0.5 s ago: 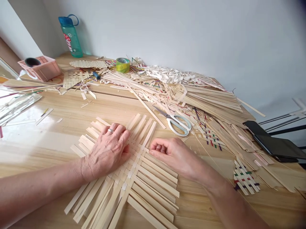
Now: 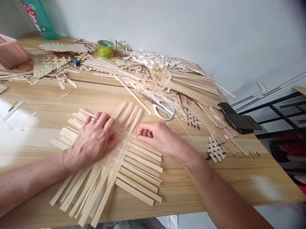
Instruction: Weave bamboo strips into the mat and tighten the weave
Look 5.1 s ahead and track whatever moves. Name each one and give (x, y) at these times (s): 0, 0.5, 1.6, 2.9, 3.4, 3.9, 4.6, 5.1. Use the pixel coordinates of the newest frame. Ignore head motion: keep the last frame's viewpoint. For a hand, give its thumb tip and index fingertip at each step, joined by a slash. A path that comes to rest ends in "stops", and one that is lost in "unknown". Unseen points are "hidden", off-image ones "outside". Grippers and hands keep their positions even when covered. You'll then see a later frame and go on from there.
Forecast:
left hand: (111, 132)/(112, 129) (109, 134)/(113, 134) (107, 137)/(113, 132) (109, 135)/(114, 130) stops
right hand: (139, 137)/(141, 141) (140, 135)/(141, 138) (136, 141)/(147, 146) (135, 138)/(146, 147) (135, 138)/(143, 148) (135, 141)/(144, 149) (136, 140)/(147, 147) (136, 140)/(139, 141)

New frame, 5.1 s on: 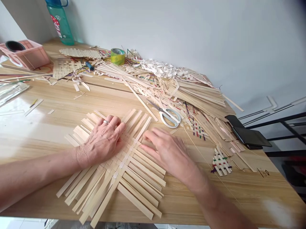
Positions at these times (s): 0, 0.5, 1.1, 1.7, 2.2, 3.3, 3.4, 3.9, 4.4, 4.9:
woven bamboo mat: (115, 158) (112, 156) (109, 153) (109, 154) (110, 154) (110, 154) stops
left hand: (117, 136)/(121, 132) (101, 127)/(98, 133) (91, 133)/(87, 137) (93, 136)/(89, 141) (90, 135)/(88, 140) (93, 133)/(91, 140) (94, 134)/(90, 140) (107, 138)/(110, 139) (108, 139)/(110, 139) (107, 138)/(112, 137)
right hand: (143, 143)/(145, 145) (122, 162)/(117, 146) (115, 150)/(114, 132) (114, 150)/(111, 131) (115, 150)/(113, 133) (114, 150)/(113, 132) (114, 150)/(114, 130) (114, 151)/(113, 135) stops

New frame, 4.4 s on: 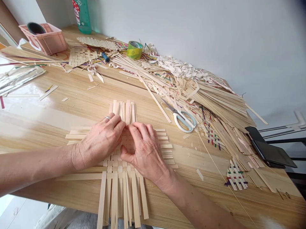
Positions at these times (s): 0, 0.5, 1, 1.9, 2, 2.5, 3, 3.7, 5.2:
left hand: (118, 133)/(120, 134) (117, 132)/(122, 132) (118, 132)/(122, 133) (109, 128)/(110, 130) (110, 129)/(111, 130) (109, 131)/(113, 132) (108, 133)/(114, 133) (111, 131)/(115, 132) (121, 138)/(131, 117)
right hand: (123, 146)/(125, 130) (124, 145)/(125, 129) (125, 145)/(126, 131) (126, 144)/(123, 131) (126, 145)/(123, 131) (125, 144)/(123, 132) (126, 145)/(124, 132) (129, 142)/(124, 128) (141, 129)/(140, 127)

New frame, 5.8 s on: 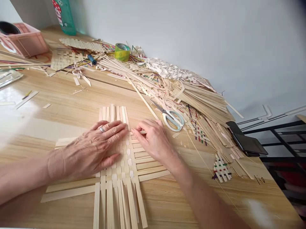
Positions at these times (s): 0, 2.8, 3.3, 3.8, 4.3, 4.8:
woven bamboo mat: (115, 157) (115, 154) (115, 154) (115, 154) (119, 137) (122, 158)
right hand: (133, 130)/(139, 135) (149, 125)/(148, 130) (147, 125)/(146, 130) (151, 125)/(149, 128) (165, 118)/(162, 121) (159, 116)/(157, 113)

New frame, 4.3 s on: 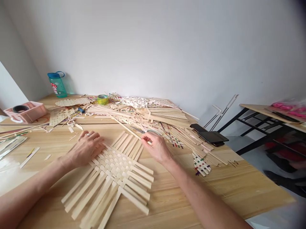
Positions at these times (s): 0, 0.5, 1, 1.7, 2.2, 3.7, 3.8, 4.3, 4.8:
woven bamboo mat: (114, 165) (119, 183) (118, 188) (118, 188) (118, 188) (114, 177) (114, 176) (116, 176) (115, 181)
long flat bamboo strip: (127, 128) (127, 128) (125, 130) (122, 132) (99, 129) (97, 145) (98, 145) (102, 139) (103, 142)
left hand: (104, 145)/(104, 144) (102, 155)/(89, 160) (101, 153)/(94, 157) (104, 151)/(93, 156) (112, 146)/(115, 142) (103, 145)/(99, 148) (102, 145)/(101, 147) (105, 144)/(104, 149) (107, 147)/(103, 153)
right hand: (144, 139)/(142, 142) (142, 138)/(140, 137) (142, 141)/(141, 144) (147, 141)/(146, 142) (135, 149)/(135, 152) (136, 158)/(127, 142) (136, 158)/(126, 141) (129, 149)/(129, 139) (120, 148)/(120, 145)

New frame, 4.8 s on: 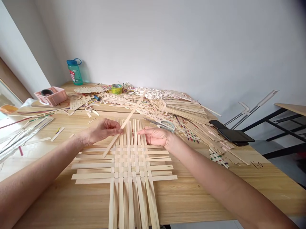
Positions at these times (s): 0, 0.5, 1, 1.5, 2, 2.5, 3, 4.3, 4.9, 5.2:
long flat bamboo strip: (124, 125) (119, 119) (124, 121) (109, 112) (103, 137) (108, 141) (93, 125) (86, 123) stops
left hand: (124, 131)/(119, 137) (120, 126)/(119, 130) (122, 130)/(120, 134) (112, 115)/(113, 116) (102, 136)/(89, 141) (116, 143)/(111, 147) (102, 130)/(96, 132) (100, 130)/(93, 132) (97, 128)/(88, 132) (101, 130)/(94, 134)

